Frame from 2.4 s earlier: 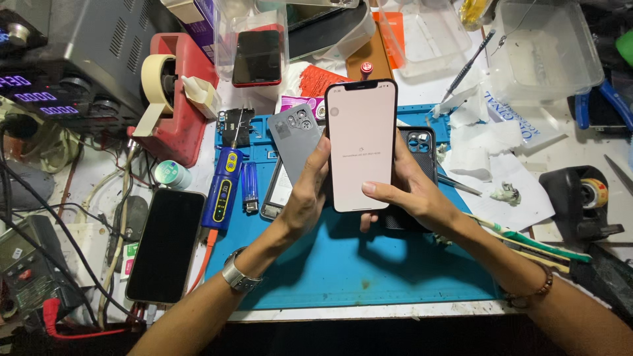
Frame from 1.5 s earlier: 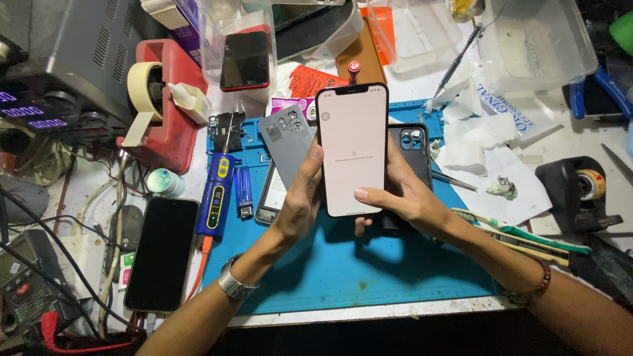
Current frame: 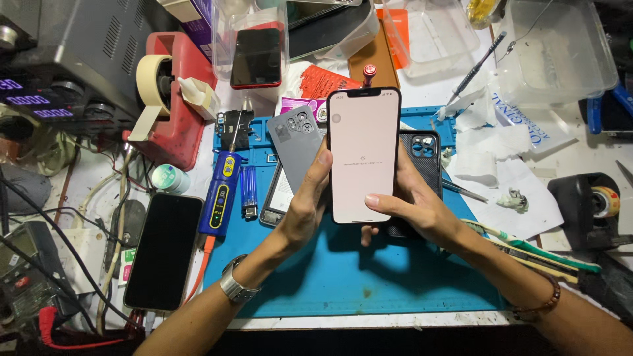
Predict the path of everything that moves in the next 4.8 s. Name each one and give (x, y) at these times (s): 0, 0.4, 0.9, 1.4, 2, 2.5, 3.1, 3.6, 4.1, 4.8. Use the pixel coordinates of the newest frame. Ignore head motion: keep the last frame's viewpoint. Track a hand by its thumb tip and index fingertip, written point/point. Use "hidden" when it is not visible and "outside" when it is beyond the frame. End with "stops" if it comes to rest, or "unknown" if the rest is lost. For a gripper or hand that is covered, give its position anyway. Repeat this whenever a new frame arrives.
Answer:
right hand: (369, 208)/(363, 130) (367, 208)/(363, 130) (364, 213)/(365, 128) (371, 212)/(368, 131) (367, 213)/(361, 134) (366, 209)/(363, 136) (366, 207)/(362, 134) (365, 212)/(360, 141) stops

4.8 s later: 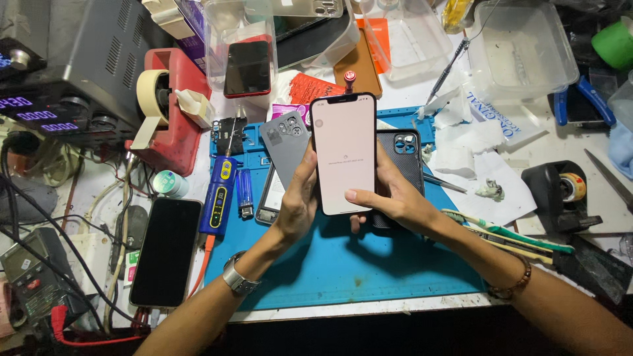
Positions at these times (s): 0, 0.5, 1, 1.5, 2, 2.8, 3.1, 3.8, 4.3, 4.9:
smartphone with lit pale pink screen: (345, 153) (346, 154) (347, 154) (348, 154) (352, 161) (329, 155) (341, 154) (344, 152) (344, 148) (390, 119)
gray phone back cover: (290, 151) (290, 151) (290, 151) (290, 151) (290, 151) (290, 151) (290, 151) (290, 151) (290, 151) (302, 166)
left hand: (316, 166)/(331, 127) (315, 165)/(329, 126) (319, 165)/(330, 124) (317, 159)/(332, 124) (319, 151)/(361, 128) (298, 148)/(341, 126) (300, 143)/(333, 123) (310, 151)/(308, 129) (312, 148)/(321, 143) (292, 151)/(277, 131)
right hand: (349, 204)/(342, 145) (348, 206)/(340, 149) (348, 207)/(342, 144) (354, 203)/(352, 135) (359, 201)/(343, 142) (356, 187)/(336, 147) (376, 174)/(345, 143) (372, 182)/(345, 138) (373, 185)/(345, 141) (391, 172)/(401, 109)

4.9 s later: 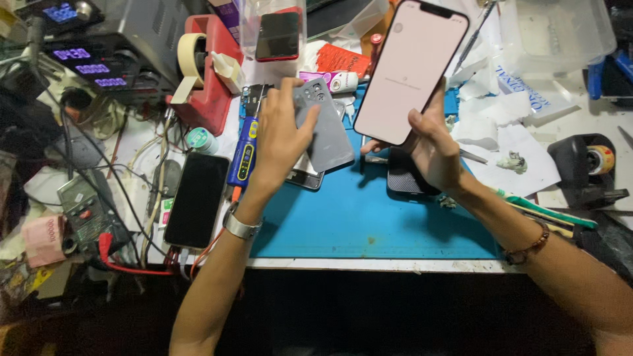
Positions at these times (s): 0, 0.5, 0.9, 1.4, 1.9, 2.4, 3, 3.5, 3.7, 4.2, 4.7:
smartphone with lit pale pink screen: (411, 72) (417, 76) (411, 77) (387, 95) (342, 211) (379, 200) (466, 223) (448, 177) (452, 181) (451, 187) (459, 191)
gray phone back cover: (324, 126) (323, 128) (324, 138) (316, 144) stops
left hand: (316, 112)/(303, 92) (329, 154)/(320, 127) (333, 187)/(325, 158) (324, 229)/(319, 194) (294, 207)/(318, 173) (339, 191)/(357, 167) (444, 212)/(460, 189) (364, 232)/(358, 207) (380, 239)/(371, 212) (348, 269)/(350, 245) (324, 236)/(319, 209)
right hand: (409, 122)/(423, 66) (416, 111)/(404, 77) (414, 112)/(386, 84) (413, 125)/(367, 126) (375, 248)/(361, 188) (441, 229)/(416, 199) (501, 258)/(482, 210) (469, 199)/(458, 169) (467, 204)/(465, 167) (456, 213)/(469, 169) (452, 221)/(477, 177)

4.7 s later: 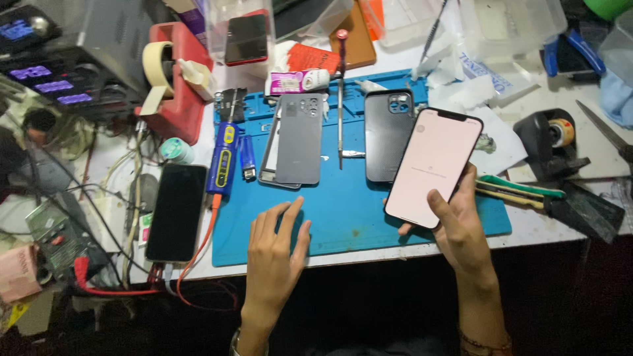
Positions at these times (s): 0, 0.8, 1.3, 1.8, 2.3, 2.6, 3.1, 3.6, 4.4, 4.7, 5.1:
smartphone with lit pale pink screen: (433, 168) (432, 184) (426, 200) (418, 219) (409, 239) (413, 219) (386, 192) (360, 97) (341, 96) stops
left hand: (310, 230)/(302, 203) (300, 259)/(317, 233) (296, 295)/(292, 271) (331, 339)/outside (254, 261)/(260, 247) (258, 266)/(252, 265) (337, 287)/(317, 259) (293, 130)/(301, 150) (298, 94)/(323, 67) (303, 100)/(324, 71) (309, 108)/(330, 69)
right hand: (430, 197)/(448, 152) (453, 208)/(465, 158) unknown

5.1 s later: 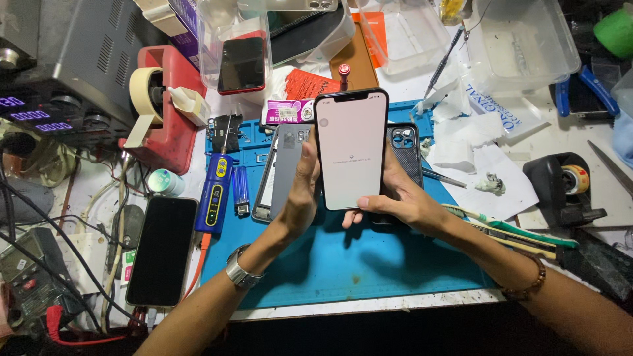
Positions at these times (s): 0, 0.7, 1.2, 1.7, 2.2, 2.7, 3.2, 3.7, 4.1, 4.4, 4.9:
smartphone with lit pale pink screen: (351, 149) (355, 150) (353, 151) (352, 152) (349, 152) (349, 154) (301, 128) (366, 152) (399, 146) (415, 144) (397, 167)
gray phone back cover: (291, 168) (291, 168) (291, 168) (291, 168) (291, 168) (291, 168) (291, 168) (291, 168) (291, 168) (303, 175) (317, 183)
left hand: (313, 161)/(337, 115) (308, 163)/(331, 121) (310, 164)/(331, 120) (312, 158)/(330, 116) (315, 150)/(338, 115) (304, 135)/(340, 117) (246, 115)/(302, 107) (316, 143)/(357, 137) (288, 115)/(326, 128) (334, 156)/(295, 128) (343, 174)/(312, 132)
right hand: (360, 213)/(351, 140) (358, 210)/(351, 140) (359, 210)/(350, 142) (358, 210)/(348, 141) (362, 204)/(347, 137) (381, 184)/(343, 146) (418, 113)/(382, 109) (412, 124)/(368, 138) (425, 108)/(383, 120) (417, 107)/(417, 107) (406, 119)/(422, 118)

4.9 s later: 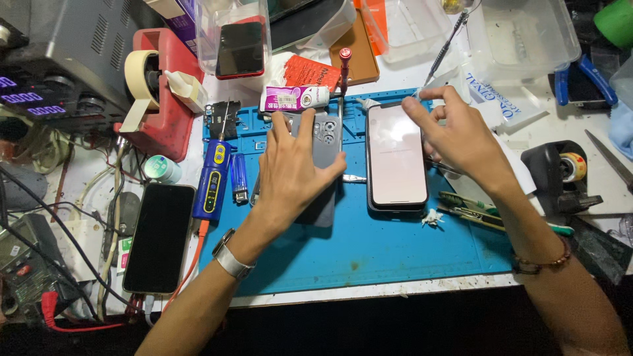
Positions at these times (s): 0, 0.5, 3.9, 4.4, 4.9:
gray phone back cover: (316, 170) (329, 187) stops
opened phone with exposed battery: (259, 183) (290, 163) (287, 136) (281, 133) (276, 131)
left hand: (343, 160)/(311, 117) (307, 134)/(280, 109) (290, 105)/(276, 106) (286, 103)/(270, 103) (287, 103)/(271, 104)

